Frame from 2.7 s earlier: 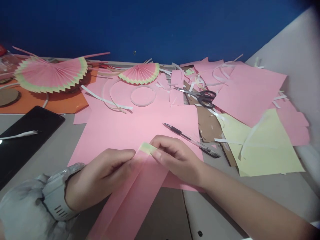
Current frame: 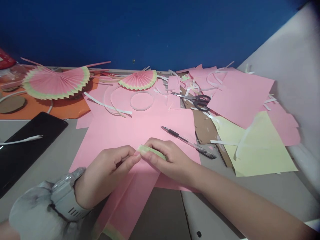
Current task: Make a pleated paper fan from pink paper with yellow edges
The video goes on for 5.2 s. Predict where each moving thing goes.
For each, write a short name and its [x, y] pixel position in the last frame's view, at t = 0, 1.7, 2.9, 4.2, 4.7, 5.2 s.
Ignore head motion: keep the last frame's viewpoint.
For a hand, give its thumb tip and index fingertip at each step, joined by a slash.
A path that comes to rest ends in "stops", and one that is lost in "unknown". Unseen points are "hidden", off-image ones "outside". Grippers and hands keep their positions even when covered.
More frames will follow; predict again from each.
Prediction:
folded pink paper with yellow edges: [131, 191] [153, 154] [159, 150] [156, 156] [148, 145] [147, 141]
left hand: [140, 154]/[130, 168] [141, 164]/[141, 169] unknown
right hand: [143, 151]/[149, 159] [154, 142]/[152, 153] [166, 134]/[158, 143] [158, 151]/[152, 142] [162, 146]/[154, 141] [159, 141]/[155, 130]

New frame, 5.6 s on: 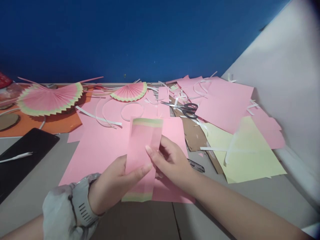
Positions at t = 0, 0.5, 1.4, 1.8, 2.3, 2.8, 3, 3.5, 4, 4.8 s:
folded pink paper with yellow edges: [142, 159] [143, 160] [145, 192] [143, 198] [146, 206] [147, 198] [145, 201] [143, 201] [146, 199] [141, 198]
left hand: [151, 163]/[158, 155] [151, 161]/[159, 164] [141, 152]/[147, 147] [138, 154]/[148, 150] [137, 162]/[150, 166] [138, 157]/[149, 154] [141, 156]/[147, 157] [140, 152]/[145, 163] [140, 153]/[140, 168] [137, 149]/[137, 163]
right hand: [148, 148]/[152, 153] [147, 147]/[147, 151] [148, 145]/[155, 157] [146, 152]/[155, 161] [149, 164]/[164, 172] [149, 151]/[161, 163] [147, 151]/[159, 162] [150, 147]/[158, 160] [152, 146]/[162, 161] [150, 144]/[157, 158]

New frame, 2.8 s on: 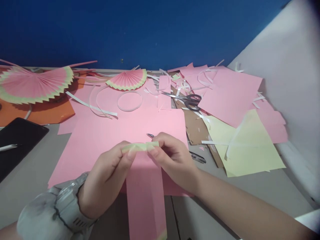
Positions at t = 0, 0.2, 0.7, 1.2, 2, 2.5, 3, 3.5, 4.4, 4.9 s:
folded pink paper with yellow edges: [145, 195] [143, 197] [142, 198] [144, 196] [139, 195] [136, 187] [135, 182] [132, 177] [139, 143] [136, 143]
left hand: [136, 151]/[147, 147] [139, 150]/[146, 150] [139, 145]/[143, 157] [138, 147]/[138, 162] [135, 142]/[135, 157] [127, 139]/[133, 148] [121, 137]/[130, 141] [112, 134]/[120, 143] [139, 145]/[143, 147] [136, 143]/[142, 139]
right hand: [148, 145]/[161, 157] [146, 145]/[159, 156] [149, 140]/[158, 155] [152, 139]/[162, 155] [149, 137]/[157, 152] [142, 145]/[154, 158] [138, 150]/[156, 160] [133, 157]/[155, 164] [147, 138]/[157, 153] [143, 143]/[161, 153]

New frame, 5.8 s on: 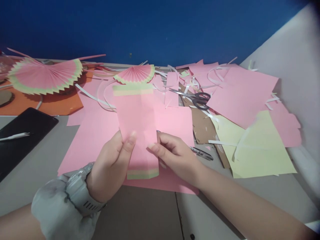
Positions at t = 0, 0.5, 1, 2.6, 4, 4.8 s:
folded pink paper with yellow edges: [139, 134] [134, 132] [143, 117] [118, 135] [149, 147] [152, 148]
left hand: [136, 134]/[140, 128] [130, 133]/[120, 151] [142, 136]/[148, 133] [133, 130]/[138, 122] [141, 153]/[152, 151] [139, 145]/[129, 161]
right hand: [146, 144]/[162, 155] [144, 149]/[162, 155] [151, 140]/[160, 149] [152, 142]/[156, 162] [149, 148]/[158, 158] [152, 149]/[158, 158]

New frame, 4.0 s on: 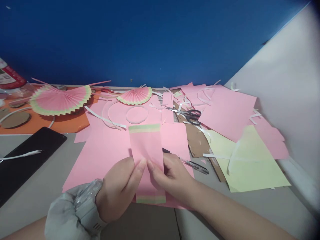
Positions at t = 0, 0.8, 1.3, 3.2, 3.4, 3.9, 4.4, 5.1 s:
folded pink paper with yellow edges: [148, 162] [151, 163] [152, 166] [152, 174] [153, 175] [152, 174] [149, 171] [152, 178]
left hand: [141, 168]/[152, 165] [140, 160]/[131, 176] [142, 166]/[139, 186] [158, 167]/[158, 178] [164, 168]/[167, 196] [161, 168]/[171, 192] [148, 154]/[165, 185] [160, 164]/[168, 178]
right hand: [149, 163]/[157, 173] [151, 163]/[156, 173] [149, 165]/[151, 175] [159, 149]/[151, 150] [151, 165]/[146, 156] [159, 143]/[149, 152] [159, 143]/[145, 152] [161, 141]/[163, 143]

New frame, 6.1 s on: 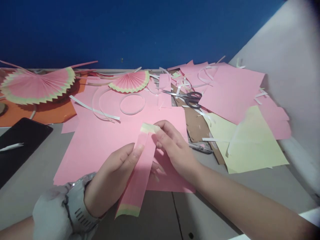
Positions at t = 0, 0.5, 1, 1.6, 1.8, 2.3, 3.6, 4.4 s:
folded pink paper with yellow edges: [138, 169] [140, 190] [139, 196] [136, 197] [134, 196] stops
left hand: [145, 147]/[154, 158] [131, 144]/[147, 153] [138, 148]/[134, 166] [131, 148]/[136, 168] [134, 149]/[133, 167] [132, 147]/[127, 165] [132, 145]/[125, 166] [132, 146]/[124, 166]
right hand: [152, 130]/[153, 134] [144, 146]/[148, 155] [147, 147]/[147, 160] [144, 149]/[145, 162] [144, 149]/[146, 162] [143, 151]/[149, 162] [142, 150]/[144, 164] [140, 153]/[146, 164]

